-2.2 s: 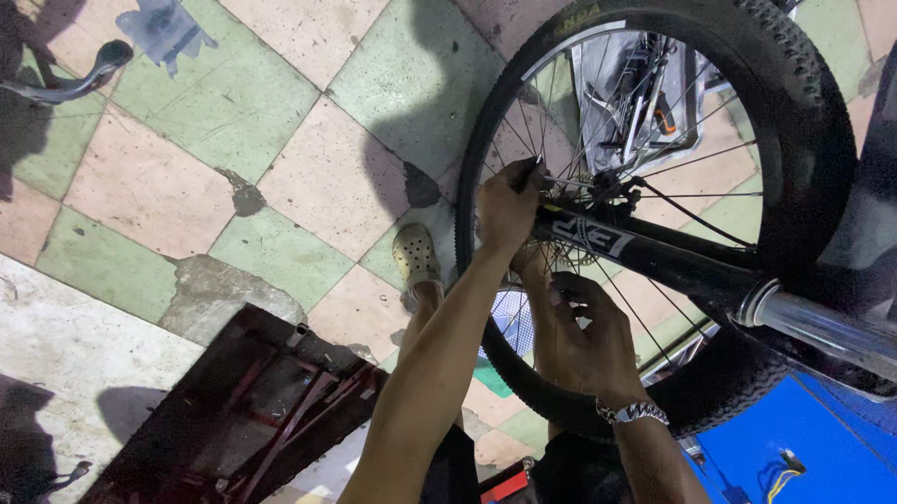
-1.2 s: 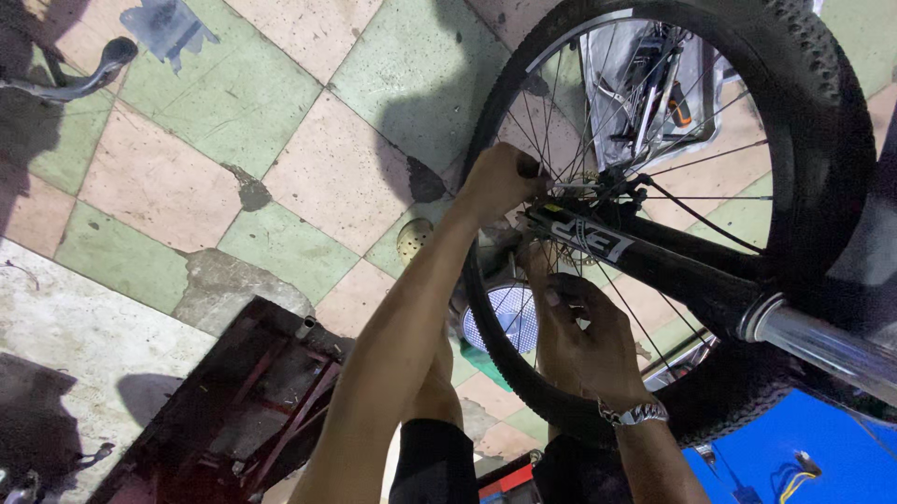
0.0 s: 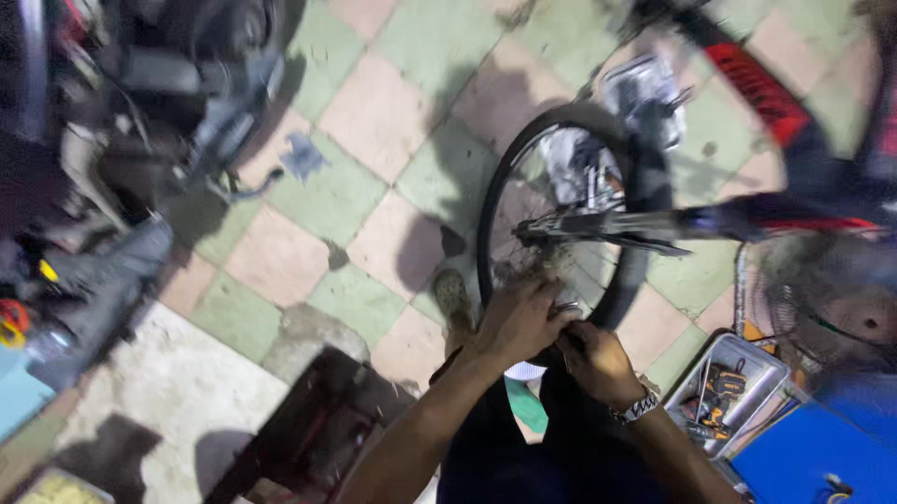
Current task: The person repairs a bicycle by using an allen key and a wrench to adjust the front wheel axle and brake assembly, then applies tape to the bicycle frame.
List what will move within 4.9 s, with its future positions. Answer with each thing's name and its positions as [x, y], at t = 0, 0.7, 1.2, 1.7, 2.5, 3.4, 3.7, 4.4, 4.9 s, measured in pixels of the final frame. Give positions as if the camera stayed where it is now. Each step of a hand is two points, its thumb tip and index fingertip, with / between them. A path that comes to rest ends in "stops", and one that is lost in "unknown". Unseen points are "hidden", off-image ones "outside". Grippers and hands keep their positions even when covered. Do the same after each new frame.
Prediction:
black and red mountain bicycle: [701, 221] [782, 255] [773, 254] [741, 244] [604, 268] stops
silver L-shaped allen key: [566, 307] [592, 352] [616, 396] [624, 402] hidden hidden hidden hidden hidden
left hand: [576, 315]/[563, 293] [707, 310]/[755, 259] [715, 323]/[771, 261] [697, 273]/[723, 238] [731, 437]/[792, 382] [502, 221]/[498, 219] [510, 223]/[509, 224] [512, 223]/[513, 228] [525, 237]/[517, 242]
right hand: [560, 344]/[559, 335] [607, 426]/[606, 413] [596, 428]/[595, 423] [602, 432]/[599, 425] [578, 415]/[574, 388] [547, 325]/[550, 311] [539, 313]/[541, 299] stops

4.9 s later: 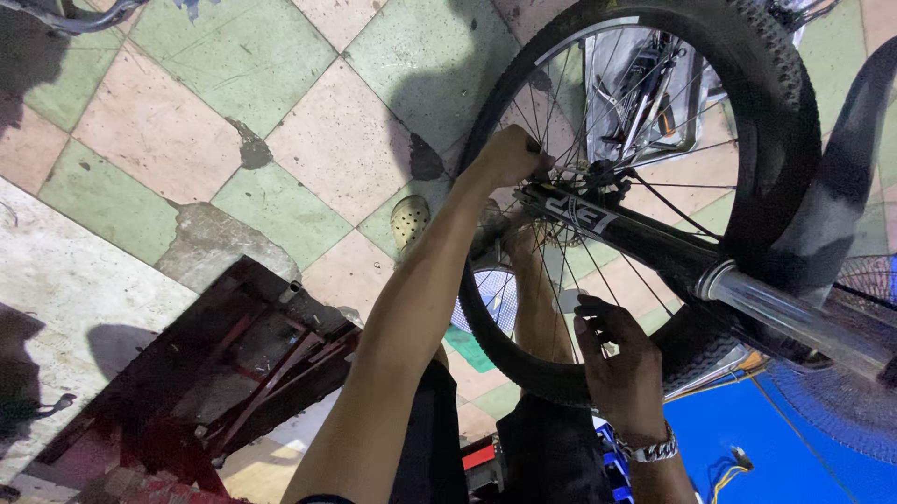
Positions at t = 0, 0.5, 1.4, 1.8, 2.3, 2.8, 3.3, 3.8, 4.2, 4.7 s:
black and red mountain bicycle: [692, 272] [692, 272] [692, 272] outside [891, 160] outside stops
silver L-shaped allen key: hidden hidden hidden hidden hidden hidden hidden [547, 432] outside [553, 502]
right hand: [578, 323]/[585, 300] [577, 321]/[584, 299] [592, 429]/[589, 409] [600, 482]/[599, 453] [599, 489]/[598, 455] [600, 466]/[595, 437] [549, 409]/[541, 383] [534, 448]/[530, 421] outside/[545, 495] outside/[559, 489]

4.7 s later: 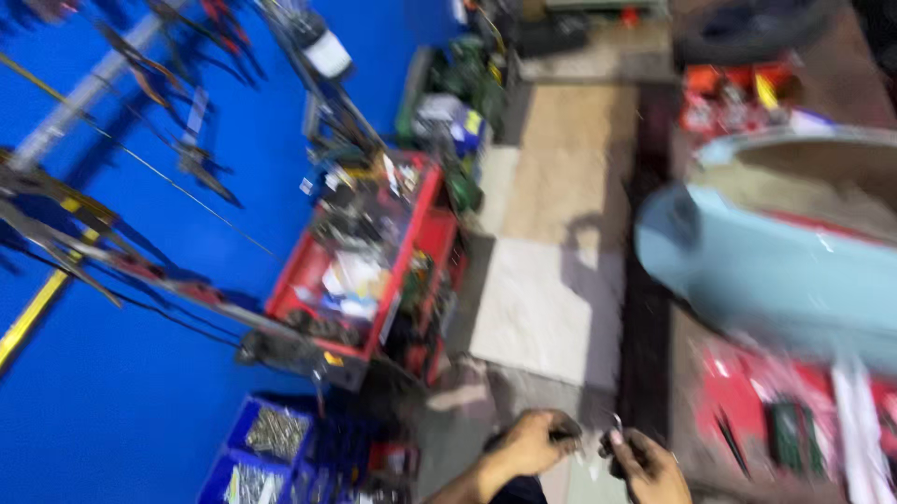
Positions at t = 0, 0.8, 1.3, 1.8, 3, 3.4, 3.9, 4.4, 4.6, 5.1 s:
white zip tie: hidden hidden [231, 117] [491, 167] outside hidden hidden hidden hidden hidden
left hand: [578, 439]/[577, 426] [123, 16]/[59, 6] [256, 164]/[260, 172] [505, 199]/[513, 203] unknown
right hand: [614, 438]/[612, 438] [511, 250]/[510, 259] [499, 152]/[513, 169] [458, 156]/[464, 163] outside unknown

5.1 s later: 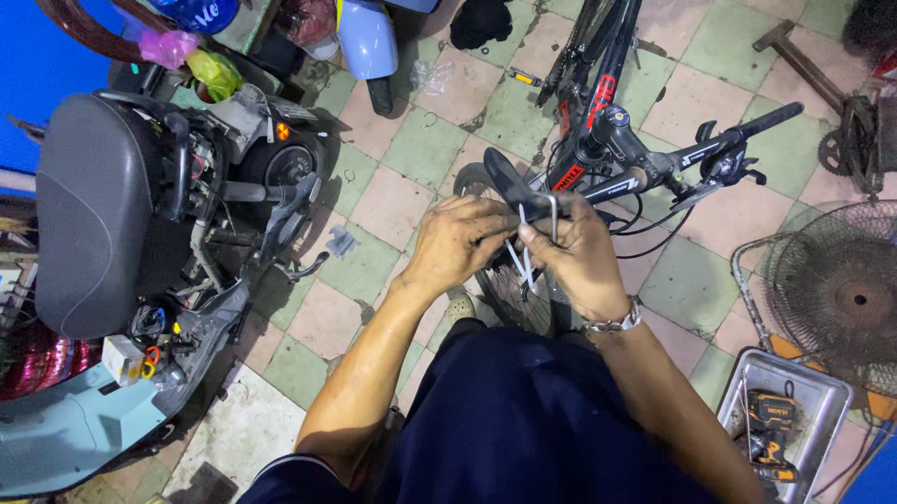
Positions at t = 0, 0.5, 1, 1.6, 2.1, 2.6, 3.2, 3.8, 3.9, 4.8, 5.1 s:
black and red mountain bicycle: [582, 161] [592, 147] [587, 132] [582, 139] [582, 135] [587, 137] [579, 143] [581, 156] [581, 153] [639, 125] [605, 158]
silver L-shaped allen key: [551, 206] [540, 146] [535, 161] [527, 197] [494, 188] [512, 151] [556, 206] [534, 268] [533, 262] [698, 211] [751, 194]
white zip tie: [523, 252] [528, 217] [527, 210] [507, 230] [491, 232] [503, 228] [508, 229] [520, 238] [522, 233] [507, 196] [507, 196]
left hand: [507, 237]/[512, 220] [522, 255]/[511, 213] [525, 289]/[467, 202] [502, 279]/[462, 208] [503, 278]/[461, 209] [502, 279]/[461, 207] [496, 275]/[457, 202] [497, 279]/[461, 204] [497, 280]/[462, 204] [480, 238]/[449, 161] [439, 187]/[388, 162]
right hand: [525, 230]/[530, 213] [512, 170]/[512, 166] [526, 188]/[518, 178] [519, 215]/[530, 219] [492, 201]/[500, 203] [505, 167]/[502, 168] [543, 226]/[538, 228] [527, 277]/[523, 280] [523, 270]/[523, 277] [795, 171]/[787, 153] [749, 192]/[748, 195]

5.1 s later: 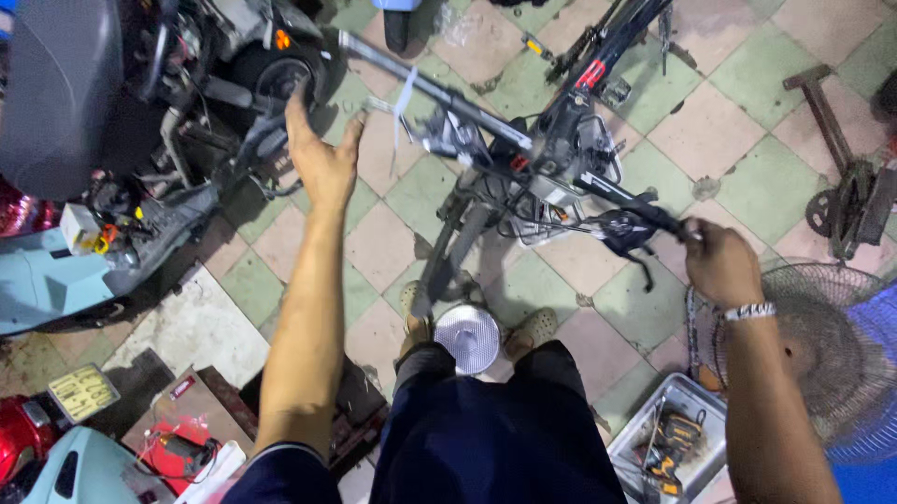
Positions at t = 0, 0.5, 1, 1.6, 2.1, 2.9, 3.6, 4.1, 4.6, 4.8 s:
black and red mountain bicycle: [554, 154] [487, 108] [484, 138] [509, 177] [481, 198] [494, 192] stops
silver L-shaped allen key: [692, 235] [539, 206] hidden hidden hidden [526, 208] stops
left hand: [374, 133]/[323, 91] [429, 239]/[430, 236] [461, 195]/[448, 173] [490, 210]/[477, 191] [459, 230]/[441, 216] [450, 235]/[439, 226] [520, 210]/[521, 206] stops
right hand: [689, 233]/[691, 235] [528, 205]/[523, 212] [523, 211]/[519, 213] [531, 216]/[530, 212] [531, 229]/[531, 226] [549, 207]/[544, 206] [544, 211]/[539, 207] [546, 214]/[541, 209] [542, 205]/[534, 203] [538, 215]/[530, 215]

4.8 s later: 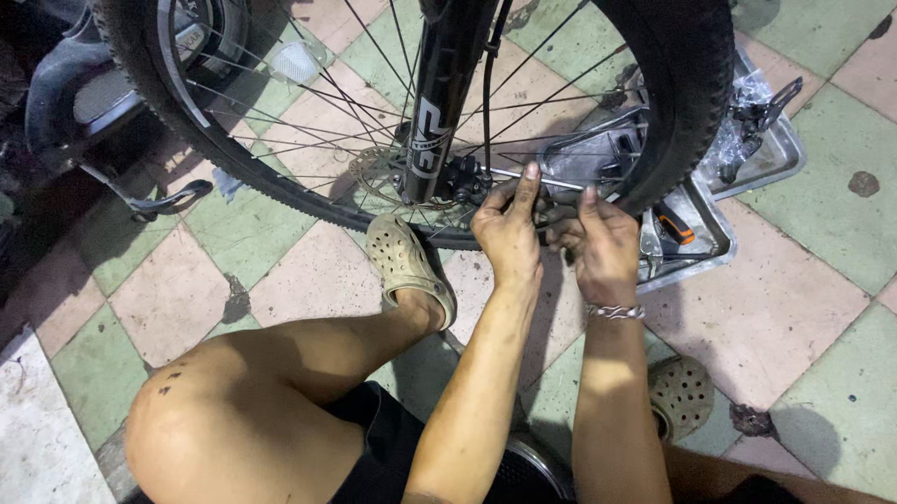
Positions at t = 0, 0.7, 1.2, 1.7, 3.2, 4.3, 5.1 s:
silver L-shaped allen key: [547, 181] [537, 187] [531, 189] [528, 186] [522, 196] [533, 197] [539, 192]
left hand: [532, 173]/[534, 179] [522, 182]/[531, 183] [514, 175]/[521, 178] [522, 194]/[531, 199] [513, 189]/[526, 181] [519, 183]/[524, 183] [519, 177]/[523, 183]
right hand: [590, 188]/[567, 196] [577, 215]/[565, 184] [564, 210]/[560, 196] [562, 216]/[564, 215] [542, 234]/[546, 215] [543, 221]/[545, 199] [570, 192]/[561, 226]

